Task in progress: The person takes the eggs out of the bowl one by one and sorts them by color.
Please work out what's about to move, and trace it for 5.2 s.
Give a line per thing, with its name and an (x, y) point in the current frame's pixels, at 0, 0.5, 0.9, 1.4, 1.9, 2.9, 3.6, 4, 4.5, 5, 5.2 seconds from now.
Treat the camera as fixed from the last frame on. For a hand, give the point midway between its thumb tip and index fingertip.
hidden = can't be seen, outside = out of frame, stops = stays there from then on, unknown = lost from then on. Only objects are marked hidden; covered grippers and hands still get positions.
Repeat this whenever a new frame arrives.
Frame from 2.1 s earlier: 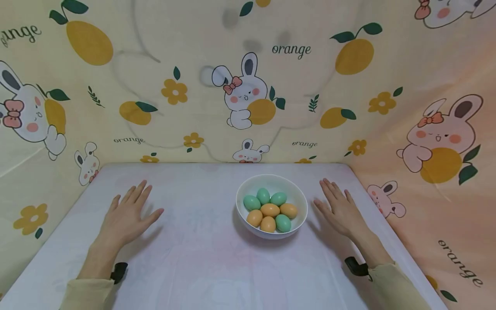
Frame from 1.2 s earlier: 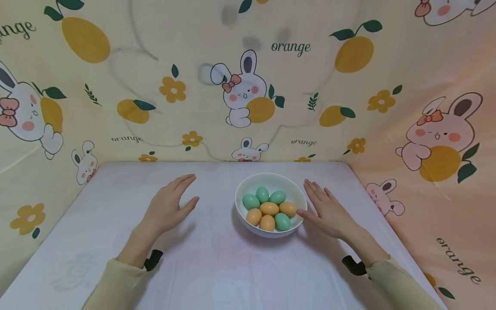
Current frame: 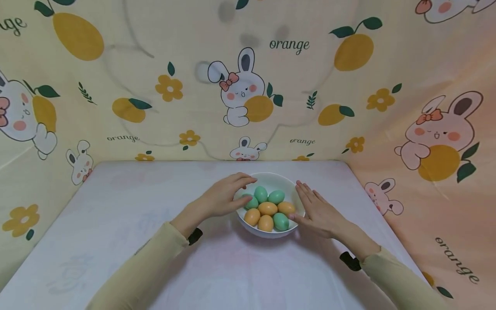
orange egg: (267, 208) (267, 208) (267, 208) (270, 209) (270, 208) (269, 199) (241, 179) (211, 175) (178, 175) (156, 183) (153, 187)
left hand: (259, 190) (272, 194) (279, 204) (278, 210) (277, 210) (277, 198) (248, 178) (217, 174) (183, 173) (162, 179) (160, 183)

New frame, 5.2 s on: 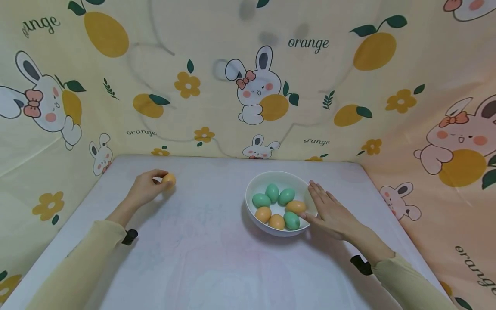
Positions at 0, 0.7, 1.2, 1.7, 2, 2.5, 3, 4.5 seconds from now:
left hand: (175, 178) (175, 184) (175, 184) (175, 179) (178, 172) (204, 170) (242, 179) (274, 217)

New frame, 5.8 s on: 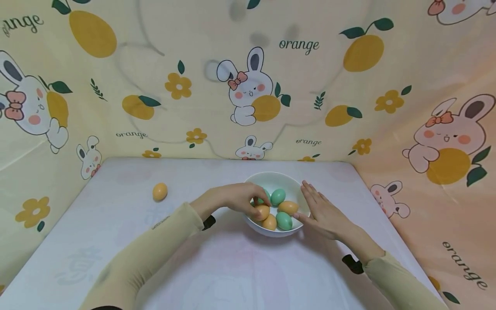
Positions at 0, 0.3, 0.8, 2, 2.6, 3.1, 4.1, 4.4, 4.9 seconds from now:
orange egg: (262, 212) (262, 206) (251, 190) (189, 183) (177, 188) stops
left hand: (270, 213) (271, 207) (258, 190) (196, 183) (184, 188) (181, 190) (182, 186) (187, 180) (206, 179)

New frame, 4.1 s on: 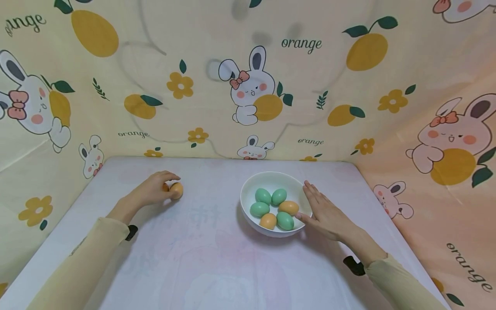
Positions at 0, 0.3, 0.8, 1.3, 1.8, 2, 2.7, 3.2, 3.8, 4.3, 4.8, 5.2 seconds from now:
orange egg: (268, 221) (268, 221) (268, 221) (268, 221) (268, 221) (268, 221) (269, 221) (268, 220) (268, 219) (270, 213) (267, 198) (250, 183)
left hand: (184, 186) (189, 180) (208, 179) (237, 185) (267, 199) (274, 204) (279, 220) (277, 221) (277, 221) (278, 214) (275, 199) (256, 185)

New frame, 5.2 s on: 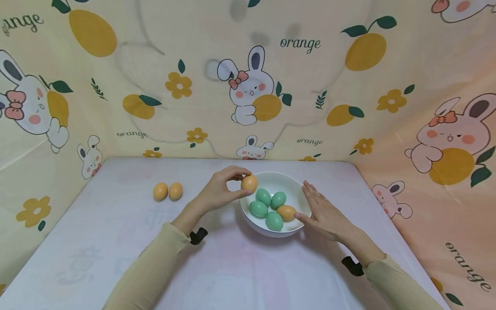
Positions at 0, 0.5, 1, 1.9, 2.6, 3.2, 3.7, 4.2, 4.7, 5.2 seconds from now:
orange egg: (249, 183) (224, 177) (202, 178) (190, 187) stops
left hand: (255, 185) (230, 176) (209, 178) (197, 187) (197, 188) (197, 187) (207, 180) (229, 177) (254, 182) (279, 193)

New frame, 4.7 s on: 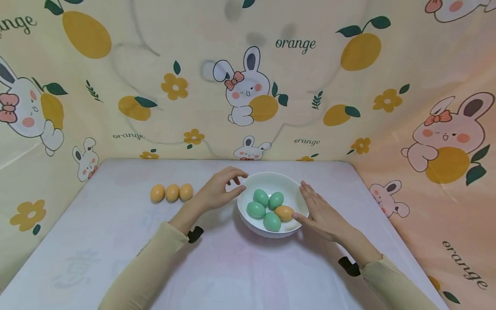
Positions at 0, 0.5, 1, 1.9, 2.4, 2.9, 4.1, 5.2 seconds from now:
orange egg: (284, 214) (284, 214) (284, 214) (285, 215) (285, 216) (285, 211) (262, 183) (213, 179)
left hand: (251, 183) (276, 194) (290, 206) (292, 213) (293, 216) (292, 212) (268, 184) (221, 178)

